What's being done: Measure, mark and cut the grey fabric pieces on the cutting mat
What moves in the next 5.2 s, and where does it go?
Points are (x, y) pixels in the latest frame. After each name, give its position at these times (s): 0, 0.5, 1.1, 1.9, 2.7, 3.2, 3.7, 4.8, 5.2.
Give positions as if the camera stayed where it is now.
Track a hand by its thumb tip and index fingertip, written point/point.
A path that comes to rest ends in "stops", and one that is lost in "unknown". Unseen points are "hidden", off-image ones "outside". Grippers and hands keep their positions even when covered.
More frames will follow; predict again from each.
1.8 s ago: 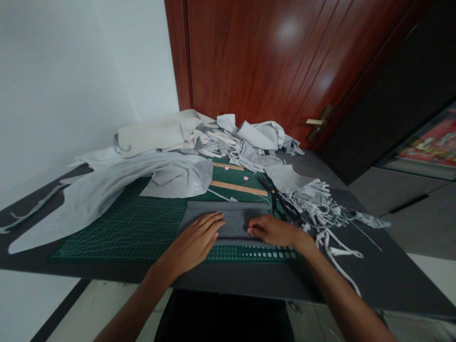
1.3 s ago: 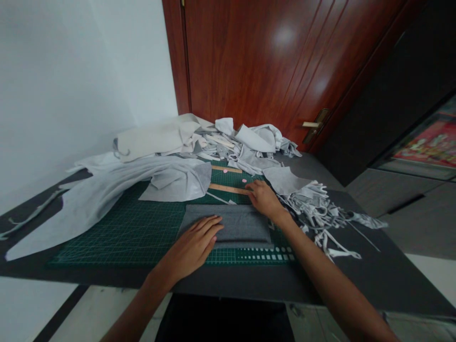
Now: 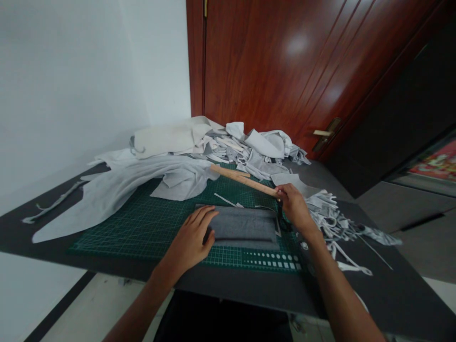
dark grey fabric piece: (235, 226) (235, 226) (235, 226) (237, 227) (210, 224) (206, 228) (211, 215) (205, 219) (201, 217)
long wooden ruler: (244, 181) (224, 211) (226, 218) (235, 218) (245, 214) (221, 223) (214, 224) (212, 228) (206, 224)
left hand: (211, 230)/(220, 214) (193, 223)/(200, 227) (204, 225)/(211, 227) (206, 229)/(214, 236) (174, 232)/(176, 229) (181, 238)/(185, 228) (200, 240)/(208, 228) (185, 212)/(187, 207) (179, 210)/(179, 205)
right hand: (281, 192)/(275, 193) (260, 209)/(254, 213) (250, 225)/(245, 218) (261, 224)/(254, 218) (265, 217)/(258, 211) (242, 231)/(235, 224) (230, 240)/(227, 232) (233, 240)/(234, 232) (212, 243)/(215, 222)

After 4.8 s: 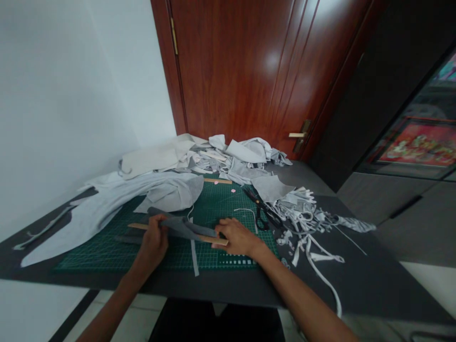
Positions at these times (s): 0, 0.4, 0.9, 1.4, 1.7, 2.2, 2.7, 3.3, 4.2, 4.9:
dark grey fabric piece: (175, 228) (172, 226) (172, 226) (182, 230) (186, 228) (205, 218) (206, 228) (210, 230) stops
long wooden ruler: (180, 235) (179, 233) (179, 233) (186, 231) (186, 231) (210, 220) (208, 230) (215, 231) (214, 226) (212, 227)
light grey fabric strip: (195, 258) (198, 253) (214, 219) hidden hidden hidden hidden hidden hidden hidden
left hand: (163, 225)/(166, 220) (157, 223)/(159, 219) (165, 224)/(166, 219) (186, 233)/(186, 230) (190, 236)/(193, 232) (228, 223)/(231, 223) (205, 246)/(210, 244) (227, 245)/(232, 244) (189, 213)/(195, 219) (200, 228)/(204, 223)
right hand: (212, 247)/(214, 239) (192, 251)/(195, 231) (229, 215)/(231, 214) (252, 198)/(250, 187) (214, 228)/(210, 227) (232, 218)/(230, 217) (224, 239)/(224, 232) (237, 231)/(236, 227) (251, 215)/(247, 218) (238, 224)/(235, 223)

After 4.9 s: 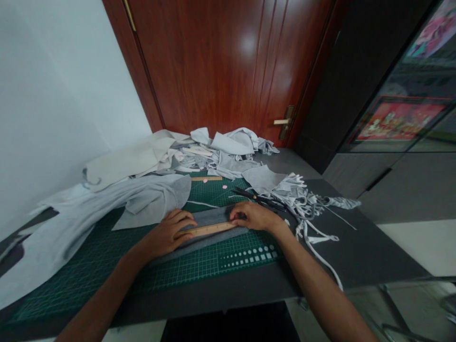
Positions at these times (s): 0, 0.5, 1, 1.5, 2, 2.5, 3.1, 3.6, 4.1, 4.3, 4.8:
dark grey fabric piece: (205, 231) (205, 230) (205, 225) (206, 241) (206, 243) (205, 241) (206, 244) (204, 257) (205, 256) (206, 255) (207, 259)
long wooden ruler: (207, 230) (207, 220) (207, 213) (219, 222) (220, 217) (215, 210) (213, 215) (212, 214) (210, 212) (210, 212) (198, 189)
left hand: (193, 234)/(198, 227) (192, 225)/(199, 217) (189, 218)/(195, 210) (203, 228)/(212, 217) (210, 221)/(215, 215) (205, 214)/(207, 209) (201, 220)/(202, 216) (204, 221)/(208, 216) (203, 219)/(207, 214) (201, 218)/(206, 216) (183, 206)/(183, 203)
right hand: (234, 223)/(232, 221) (230, 218)/(227, 215) (231, 213)/(226, 214) (221, 244)/(216, 245) (224, 251)/(216, 257) (221, 263)/(212, 268) (206, 283)/(208, 272) (197, 335)/(207, 312) (232, 220)/(232, 221) (242, 211)/(240, 211) (243, 207)/(246, 193)

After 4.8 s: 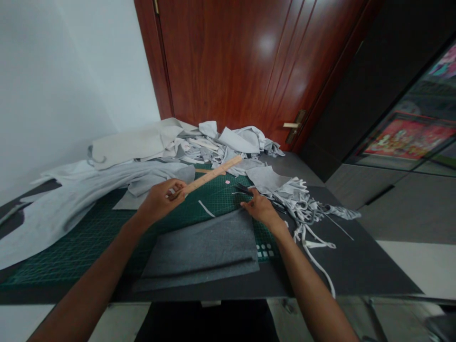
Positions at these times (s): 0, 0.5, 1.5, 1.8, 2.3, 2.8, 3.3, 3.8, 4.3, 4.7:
dark grey fabric piece: (203, 249) (207, 254) (210, 234) (205, 232) (196, 248) (199, 255) (205, 253) (204, 255) (204, 250) (202, 246)
long wooden ruler: (202, 180) (213, 237) (203, 225) (204, 221) (199, 222) (213, 208) (202, 214) (204, 224) (203, 215) (206, 215)
left hand: (186, 194)/(186, 191) (197, 253)/(211, 243) (198, 242)/(214, 233) (199, 250)/(210, 242) (194, 281)/(211, 268) (203, 298)/(215, 280) (198, 245)/(202, 227) (193, 242)/(203, 231) (195, 242)/(204, 229) (196, 242)/(202, 225)
right hand: (244, 204)/(248, 191) (251, 198)/(246, 195) (220, 228)/(219, 224) (217, 222)/(213, 224) (217, 222)/(209, 223) (220, 211)/(213, 210) (219, 215)/(213, 215) (218, 226)/(212, 226) (216, 216)/(213, 216) (218, 217)/(213, 216)

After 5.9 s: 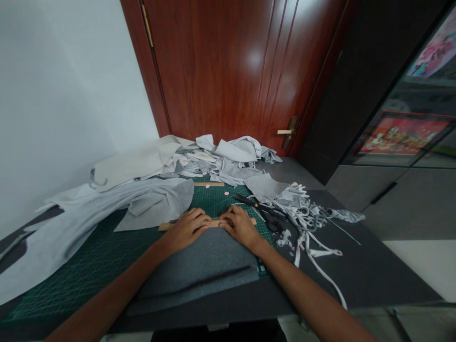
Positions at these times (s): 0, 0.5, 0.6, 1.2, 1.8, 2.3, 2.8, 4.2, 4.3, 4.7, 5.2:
pink tailor's chalk: (227, 193) (227, 193) (227, 193) (227, 193) (227, 193) (222, 200) (216, 210) (231, 207) (232, 207) (233, 206) (237, 200)
left hand: (208, 225)/(213, 224) (206, 223)/(208, 219) (205, 224)/(207, 219) (203, 224)/(204, 222) (202, 225)/(203, 223) (202, 223)/(205, 223) (201, 230)/(204, 228) (192, 236)/(200, 226) (191, 235)/(200, 226) (191, 234)/(200, 226) (193, 228)/(200, 226)
right hand: (221, 225)/(220, 219) (229, 224)/(227, 218) (229, 223)/(227, 218) (229, 223)/(227, 219) (238, 199)/(235, 198) (227, 194)/(228, 194) (214, 212)/(217, 213) (232, 206)/(231, 207) (232, 206)/(231, 207) (233, 207)/(231, 207) (235, 200)/(234, 200)

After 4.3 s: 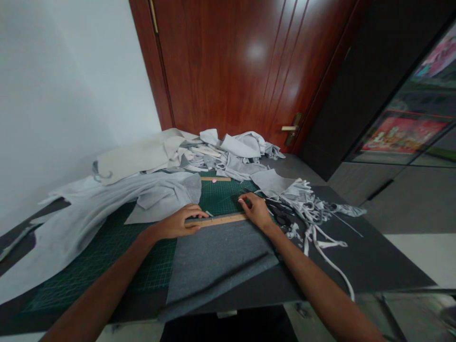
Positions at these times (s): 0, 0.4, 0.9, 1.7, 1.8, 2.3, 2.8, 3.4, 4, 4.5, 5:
long wooden ruler: (216, 220) (218, 220) (220, 220) (233, 219) (231, 220) (224, 221) (222, 220) (222, 221) (223, 220) stops
pink tailor's chalk: (241, 200) (241, 200) (245, 194) (196, 225) (187, 229) (178, 230) (178, 229) (181, 228) (186, 228) (187, 227) (192, 228)
left hand: (202, 227)/(210, 219) (202, 226)/(209, 219) (204, 221)/(209, 219) (203, 222)/(197, 222) (201, 223)/(195, 222) stops
right hand: (241, 200)/(238, 201) (241, 200)/(239, 201) (243, 194)/(241, 194) (196, 225)/(196, 225) (188, 229)/(186, 228) (181, 230)/(180, 233) (180, 228)/(180, 230) (183, 228)/(181, 229) (189, 228)/(186, 229) (191, 227)/(187, 228) (195, 227)/(191, 227)

